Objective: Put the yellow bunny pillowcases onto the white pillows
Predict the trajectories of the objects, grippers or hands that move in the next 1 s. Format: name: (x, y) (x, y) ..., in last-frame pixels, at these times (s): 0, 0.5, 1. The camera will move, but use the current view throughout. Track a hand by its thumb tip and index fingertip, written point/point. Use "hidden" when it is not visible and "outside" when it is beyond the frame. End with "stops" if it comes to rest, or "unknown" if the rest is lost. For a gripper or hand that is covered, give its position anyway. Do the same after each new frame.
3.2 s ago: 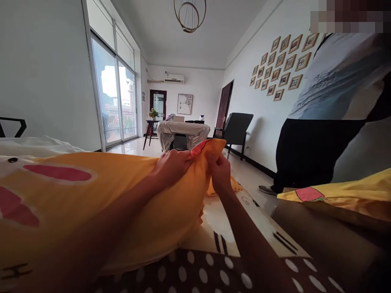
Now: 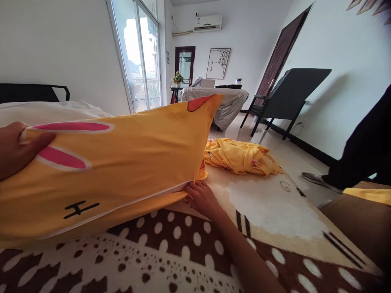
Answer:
white pillow in yellow bunny pillowcase: (104, 175) (105, 183) (101, 193)
right hand: (189, 194)/(188, 192) (199, 186)/(196, 184) (199, 191)/(194, 191)

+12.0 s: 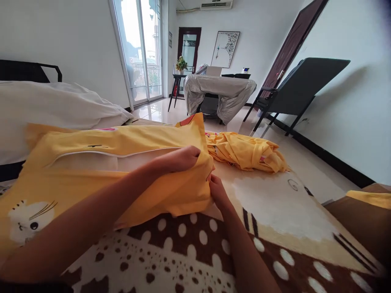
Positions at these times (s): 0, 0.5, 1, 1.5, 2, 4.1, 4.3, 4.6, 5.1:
white pillow in yellow bunny pillowcase: (107, 175) (107, 178) (114, 180) (113, 180) (115, 181) (194, 150) (185, 157) (180, 168) (180, 169)
right hand: (202, 175)/(200, 178) (207, 174)/(206, 177) (215, 181)/(214, 185) (213, 176)/(211, 178) (218, 174)/(215, 173) (165, 270)/(151, 246) (162, 226)/(156, 223) (148, 241)/(140, 229) (231, 176)/(227, 186)

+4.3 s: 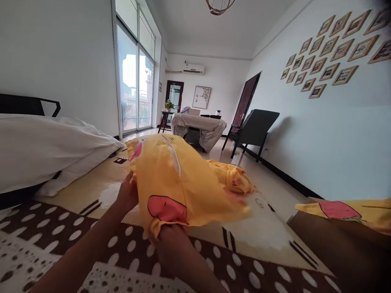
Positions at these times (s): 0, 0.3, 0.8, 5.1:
white pillow in yellow bunny pillowcase: (174, 181) (170, 191) (169, 192) (184, 177)
right hand: (155, 242)/(149, 241) (140, 263)/(132, 254) (210, 197)/(208, 207) (277, 96)/(252, 121)

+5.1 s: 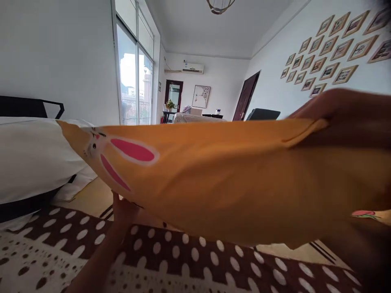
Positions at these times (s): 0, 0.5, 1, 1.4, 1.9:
white pillow in yellow bunny pillowcase: (208, 179) (221, 204) (193, 220) (190, 218) (190, 218)
right hand: (312, 99)/(283, 124) (281, 117)/(274, 125) unknown

